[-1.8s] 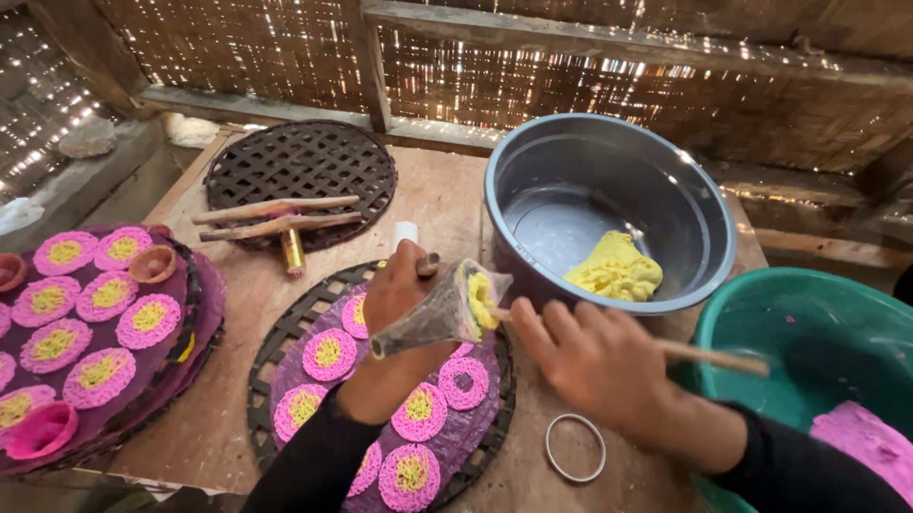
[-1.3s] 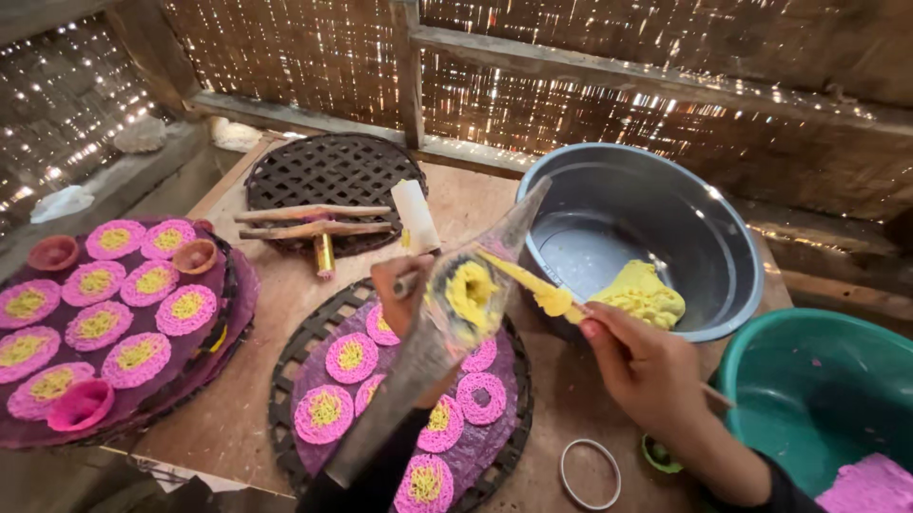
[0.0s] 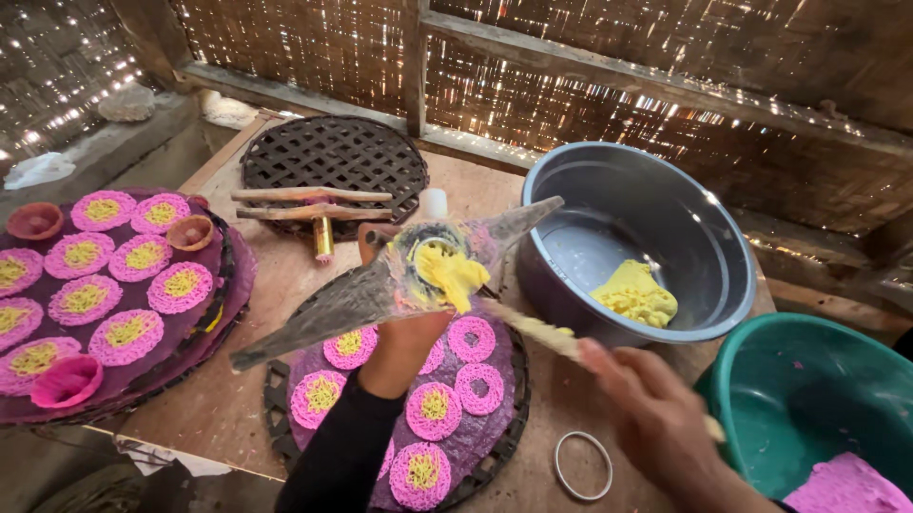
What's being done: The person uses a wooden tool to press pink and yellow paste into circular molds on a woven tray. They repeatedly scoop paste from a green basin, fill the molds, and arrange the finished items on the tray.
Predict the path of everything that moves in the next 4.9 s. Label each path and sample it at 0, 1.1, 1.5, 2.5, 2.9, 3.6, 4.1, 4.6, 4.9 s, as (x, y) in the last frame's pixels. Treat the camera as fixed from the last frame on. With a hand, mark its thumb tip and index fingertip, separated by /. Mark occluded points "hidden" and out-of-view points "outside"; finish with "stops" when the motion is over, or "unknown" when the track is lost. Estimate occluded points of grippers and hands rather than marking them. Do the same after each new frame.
dark wooden press barrel half: (425, 271) (345, 286) (328, 314) (441, 334) (469, 241) (494, 276) (496, 304) (537, 407) (464, 387)
dark wooden press plunger half: (421, 217) (466, 372) (549, 387) (475, 317) (491, 228) (522, 270) (523, 293) (570, 407) (507, 370)
wooden spatula stick: (588, 356) (655, 320) stops
woven tray of pink and yellow crackers: (399, 392) (399, 392) (399, 392) (399, 392) (393, 388) (361, 397) (370, 405) (405, 395) (398, 393)
left hand: (380, 236)/(430, 227) (381, 310)/(396, 288) (381, 336)/(371, 305) (288, 411)/(239, 397) outside (225, 474)/(218, 476) (222, 444)/(217, 441) (294, 329)/(295, 323) (365, 276)/(412, 248)
right hand: (609, 376)/(587, 336) (528, 323)/(487, 356) (576, 382)/(510, 371) (475, 392)/(453, 379) (487, 272)/(472, 281) (515, 328)/(506, 327) (509, 352)/(498, 354) (546, 482)/(542, 465) (525, 467)/(502, 444)

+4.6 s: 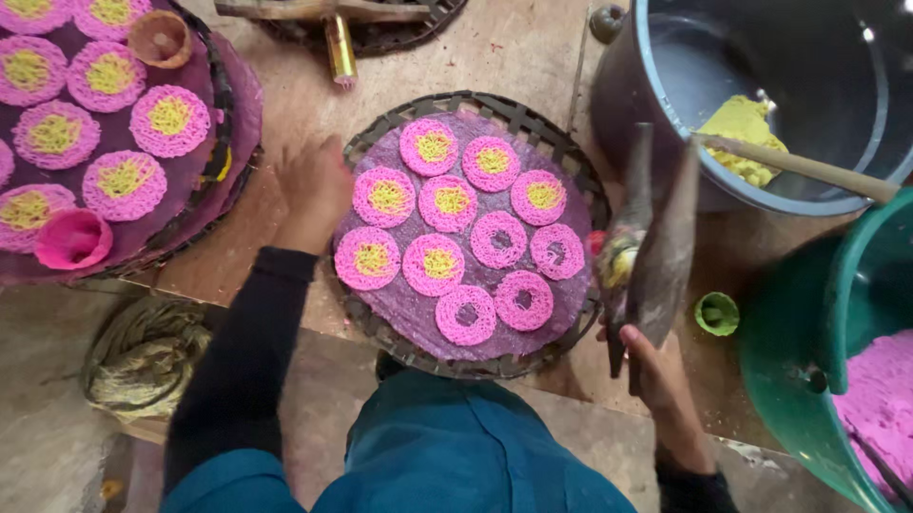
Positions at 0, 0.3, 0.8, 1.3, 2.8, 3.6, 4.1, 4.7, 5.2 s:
dark wooden press barrel half: (622, 256) (566, 236) (543, 236) (533, 243) (591, 263) (551, 255) (497, 313) (536, 261) (543, 143)
dark wooden press plunger half: (663, 259) (625, 220) (575, 213) (558, 221) (621, 247) (571, 228) (499, 292) (557, 241) (583, 86)
left hand: (337, 157)/(337, 149) (481, 75)/(532, 35) (440, 88)/(457, 127) (433, 102)/(438, 141) (525, 126)/(523, 166) (461, 115)/(472, 166) (367, 218)/(379, 253) (342, 179)/(395, 163) (392, 382)/(379, 369)
right hand: (629, 330)/(616, 312) (641, 325)/(594, 295) (607, 239)/(605, 276) (587, 244)/(590, 274) (666, 267)/(657, 311) (629, 257)/(623, 295) (537, 303)/(558, 336) (597, 291)/(576, 287) (585, 161)/(601, 156)

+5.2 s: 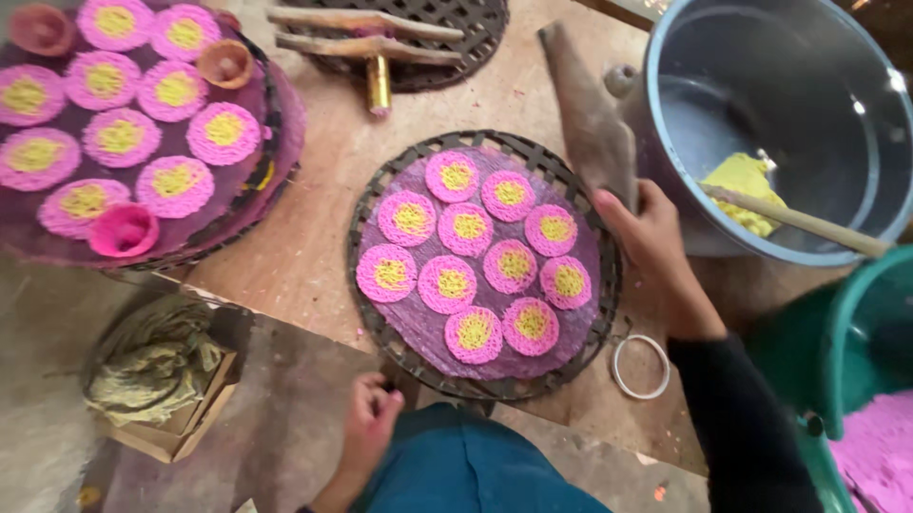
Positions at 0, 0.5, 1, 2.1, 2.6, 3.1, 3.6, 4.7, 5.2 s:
dark wooden press barrel half: (553, 180) (564, 92) (574, 96) (559, 79) (559, 79) (559, 79) (559, 79) (559, 79) hidden
dark wooden press plunger half: (596, 131) (541, 89) (553, 92) (536, 80) stops
woven tray of pink and yellow crackers: (482, 265) (478, 267) (487, 272) (454, 285) (437, 269) (216, 111) (97, 74) (110, 97) (110, 97)
left hand: (397, 394)/(385, 381) (427, 379)/(424, 390) (400, 367)/(400, 378) (352, 398)/(357, 402) (289, 372)/(294, 391) outside outside (328, 371)/(325, 389) (265, 452)/(274, 471)
right hand: (599, 193)/(612, 191) (534, 122)/(586, 103) (547, 133)/(592, 108) (527, 157)/(522, 156) (553, 155)/(543, 150) outside outside (658, 287)/(668, 271) (504, 182)/(504, 169)

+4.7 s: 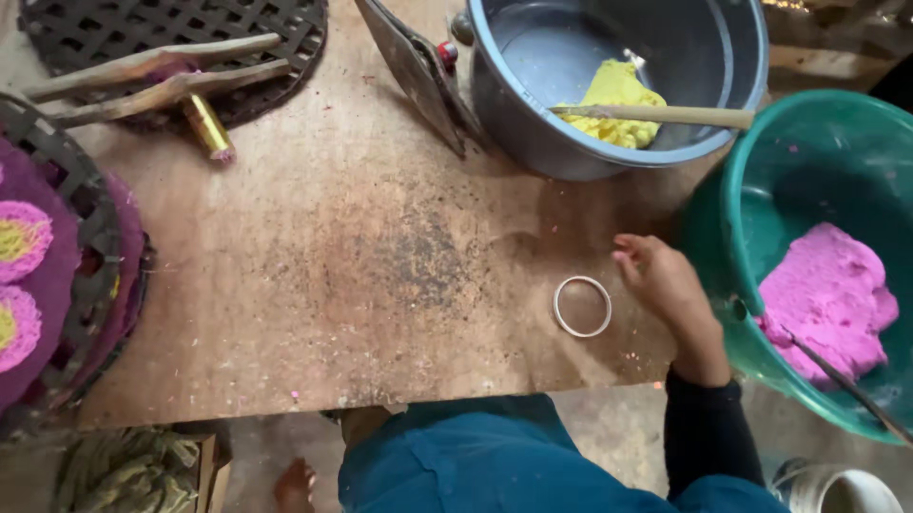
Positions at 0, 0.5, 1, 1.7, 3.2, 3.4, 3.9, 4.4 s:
small bright green cup: hidden hidden hidden (210, 281) (282, 293) stops
left hand: (321, 432)/(324, 451) outside outside outside outside outside outside outside
right hand: (615, 257)/(619, 239) (442, 195)/(438, 182) (161, 316)/(150, 306) (141, 314)/(134, 297) outside outside outside outside

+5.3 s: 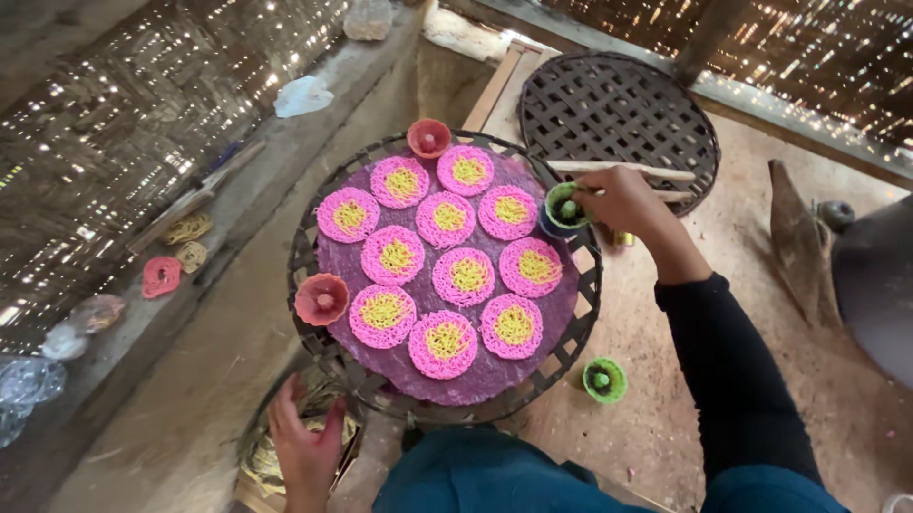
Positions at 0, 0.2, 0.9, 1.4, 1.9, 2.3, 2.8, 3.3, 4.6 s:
pale green fluted cup: (566, 208) (562, 236) (589, 415) stops
blue fluted cup: (553, 229) (591, 211) stops
light wooden press with brass barrel: (628, 180) (628, 180) (628, 180) (628, 180) (657, 162) (872, 38) (620, 347) outside (646, 457)
dark woven lattice tray: (618, 128) (618, 128) (618, 128) (618, 128) (642, 126) (688, 117) outside (781, 377) (729, 410)
left hand: (340, 404)/(293, 377) (339, 399)/(295, 373) (370, 433)/(352, 421) (765, 238)/(717, 193) (698, 188)/(664, 189) outside/(880, 68) (716, 363)/(684, 332) outside outside
right hand: (578, 198)/(578, 190) (570, 226)/(564, 221) (694, 258)/(690, 256) (761, 162)/(763, 164) (763, 162)/(759, 163) (825, 121)/(824, 110) outside outside outside

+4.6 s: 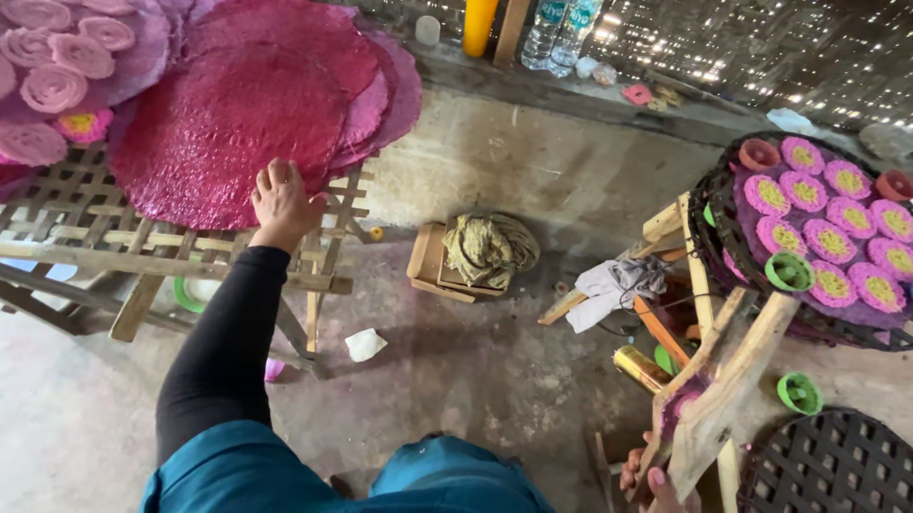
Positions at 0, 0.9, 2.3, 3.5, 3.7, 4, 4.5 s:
light wooden press with brass barrel: (713, 399) (781, 449) outside (789, 421) (782, 417) (777, 415) (769, 428)
dark woven lattice tray: (835, 467) (835, 467) (835, 467) (835, 467) (835, 467) (835, 467) outside
round red mat: (228, 131) (388, 84) outside outside outside outside outside
left hand: (326, 199)/(291, 159) (429, 138)/(417, 138) outside (873, 491)/(887, 480) (871, 482)/(883, 468) (874, 478)/(883, 461) (864, 485)/(871, 463)
right hand: (653, 469)/(649, 427) (708, 509)/(703, 481) outside outside outside outside outside

